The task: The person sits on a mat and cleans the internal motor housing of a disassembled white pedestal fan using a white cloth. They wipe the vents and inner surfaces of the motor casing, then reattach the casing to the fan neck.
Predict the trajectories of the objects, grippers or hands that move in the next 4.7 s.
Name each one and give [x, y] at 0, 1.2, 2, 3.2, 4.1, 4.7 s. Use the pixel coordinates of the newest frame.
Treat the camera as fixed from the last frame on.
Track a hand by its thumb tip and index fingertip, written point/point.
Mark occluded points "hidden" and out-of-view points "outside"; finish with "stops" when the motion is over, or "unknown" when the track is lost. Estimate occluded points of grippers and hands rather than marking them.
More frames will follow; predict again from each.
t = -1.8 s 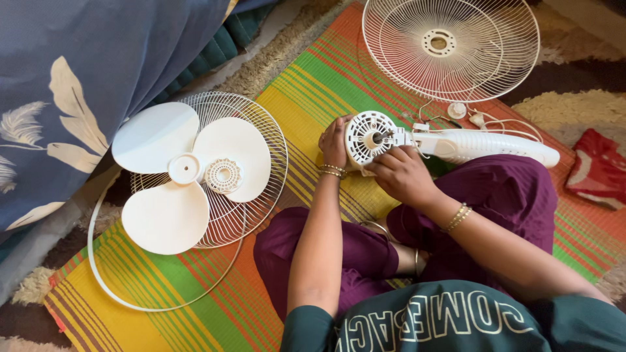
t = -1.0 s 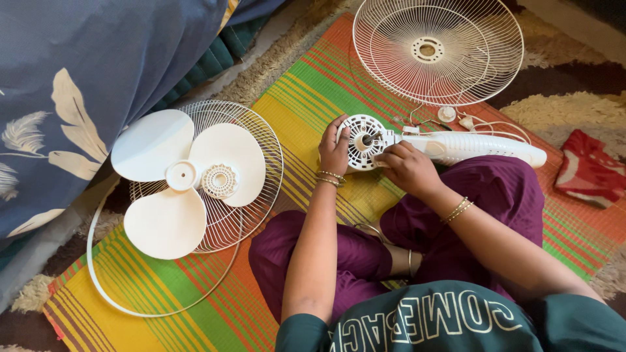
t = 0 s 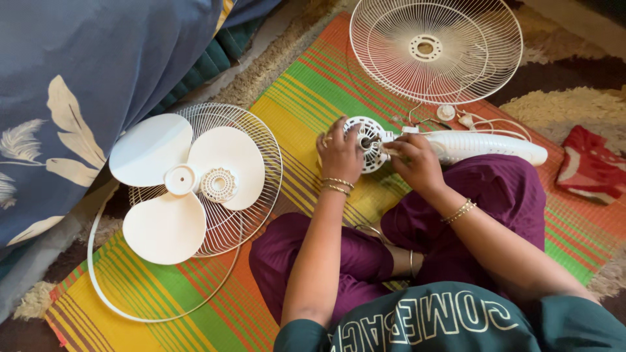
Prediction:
white fan motor housing with neck: [366, 144] [372, 138] [373, 136] [362, 161] [366, 145] [373, 148]
small white cloth: [387, 150] [368, 120] [385, 147] hidden [380, 155] [361, 122]
left hand: [359, 145]/[357, 125] [379, 141]/[359, 117] [380, 138]/[358, 116] [360, 163]/[342, 143] [369, 154]/[339, 125] [360, 144]/[345, 127]
right hand: [393, 159]/[386, 147] [379, 125]/[368, 114] [388, 158]/[385, 150] [375, 166]/[372, 159] [387, 156]/[377, 148] [362, 128]/[359, 116]

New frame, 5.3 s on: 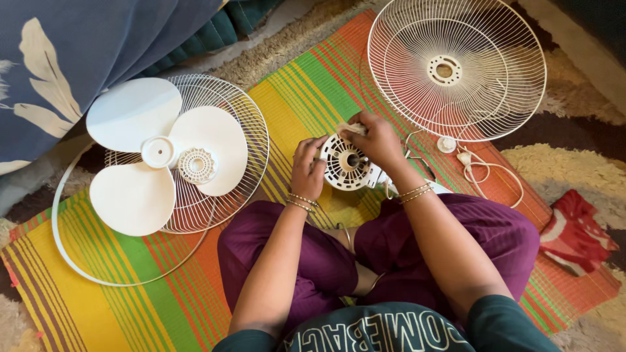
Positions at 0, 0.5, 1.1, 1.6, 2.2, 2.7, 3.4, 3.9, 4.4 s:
small white cloth: [351, 129] [367, 135] [363, 131] [368, 131] [371, 133] [379, 134] [325, 168] [338, 181] [337, 169]
right hand: [342, 135]/[354, 124] [360, 142]/[372, 133] [353, 136]/[367, 128] [358, 136]/[369, 131] [359, 137]/[369, 133] [369, 137]/[378, 133] [335, 175]/[329, 157] [349, 186]/[338, 179] [339, 174]/[342, 166]

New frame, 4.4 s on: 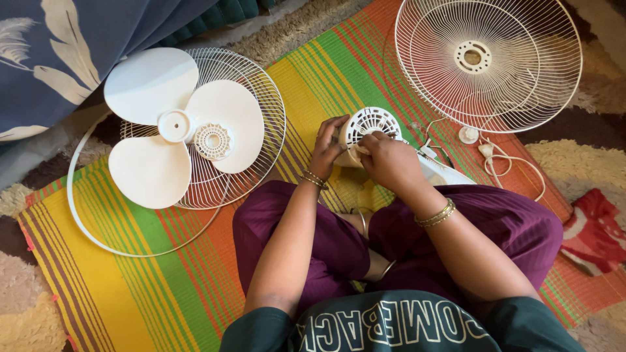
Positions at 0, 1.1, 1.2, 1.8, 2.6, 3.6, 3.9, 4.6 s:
small white cloth: [359, 150] [363, 156] [363, 155] [374, 168] [411, 129] [393, 143] [392, 141] [388, 119]
left hand: [344, 147]/[345, 117] [353, 147]/[348, 114] [353, 146]/[348, 113] [346, 145]/[349, 114] [339, 148]/[351, 123] [378, 147]/[356, 140] [376, 136]/[355, 126] [357, 108]/[341, 111]
right hand: [361, 155]/[363, 146] [364, 159]/[368, 149] [364, 158]/[369, 149] [374, 171]/[373, 162] [402, 138]/[421, 133] [386, 146]/[396, 147] [390, 145]/[397, 144] [382, 120]/[395, 118]

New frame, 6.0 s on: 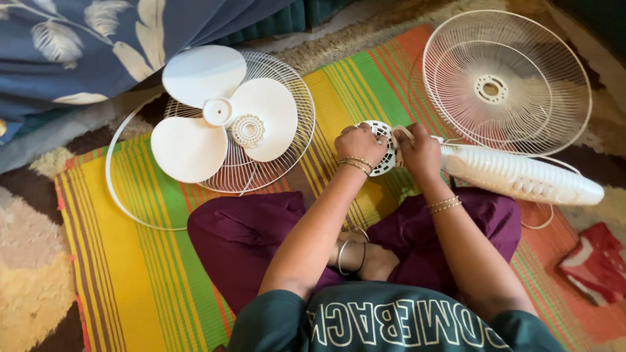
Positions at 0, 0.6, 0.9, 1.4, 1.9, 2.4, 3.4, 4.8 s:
white fan motor housing with neck: [379, 148] [381, 155] [386, 149] [389, 149] [404, 151] [399, 148] [372, 152] [356, 145]
small white cloth: [401, 133] [384, 134] [401, 137] [407, 135] [422, 139] [413, 133] [398, 170] [367, 124]
left hand: [379, 135]/[363, 134] [390, 163]/[376, 148] [403, 166]/[391, 144] [408, 158]/[399, 149] [407, 147]/[399, 144] [405, 147]/[397, 141] [360, 145]/[355, 123] [365, 155]/[335, 128]
right hand: [397, 132]/[408, 133] [380, 137]/[388, 131] [394, 141]/[402, 133] [399, 140]/[408, 135] [413, 140]/[423, 139] [406, 136]/[418, 132] [391, 170]/[399, 168] [359, 124]/[363, 120]

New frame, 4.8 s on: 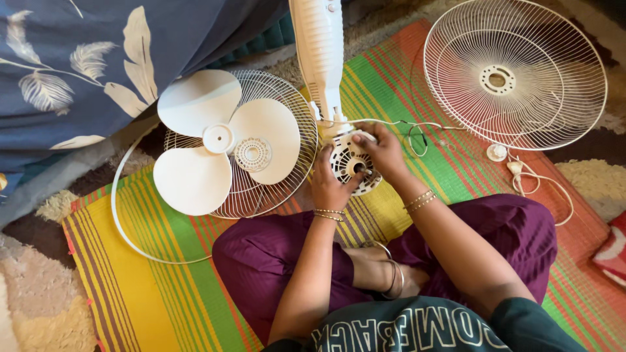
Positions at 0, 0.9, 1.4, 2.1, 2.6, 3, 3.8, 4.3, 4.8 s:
white fan motor housing with neck: [353, 161] [348, 161] [353, 164] [355, 164] [355, 162] [353, 165] [360, 164] [385, 172] [376, 171]
small white cloth: [363, 136] [361, 136] [354, 136] [380, 141] [375, 137] [356, 134] [384, 144] [407, 148] [398, 149]
left hand: [364, 170]/[329, 145] [364, 171]/[332, 141] [365, 170]/[334, 142] [367, 170]/[335, 144] [364, 170]/[334, 145] [348, 166]/[334, 146] [349, 168]/[331, 147] [374, 186]/[353, 162] [363, 172]/[343, 147]
right hand: [354, 137]/[359, 132] [350, 140]/[363, 132] [342, 143]/[353, 131] [369, 148]/[382, 128] [363, 144]/[370, 135] [343, 144]/[361, 121] [378, 145]/[375, 141] [400, 148]/[397, 145] [386, 149]/[393, 144]

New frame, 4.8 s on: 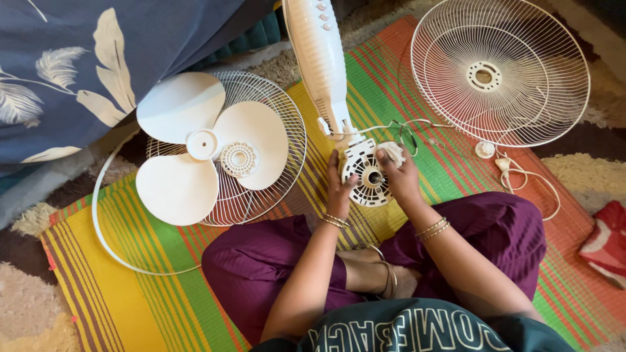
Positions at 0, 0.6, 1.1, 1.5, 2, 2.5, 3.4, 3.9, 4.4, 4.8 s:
small white cloth: [390, 153] [336, 141] hidden hidden hidden hidden [350, 141] [364, 137] [376, 140] [397, 163]
left hand: [356, 178]/[334, 152] [348, 174]/[338, 153] [350, 174]/[340, 153] [347, 174]/[338, 154] [347, 171]/[338, 152] [347, 171]/[328, 148] [349, 170]/[340, 148] [348, 169]/[341, 147] [351, 170]/[344, 150] [344, 170]/[340, 151]
right hand: [379, 154]/[385, 148] [334, 153]/[328, 123] [358, 136]/[366, 117] [368, 143]/[372, 131] [384, 159]/[387, 146] [399, 151]/[401, 142] [357, 147]/[355, 138] [365, 144]/[364, 135] [378, 144]/[374, 137] [399, 165]/[399, 161]

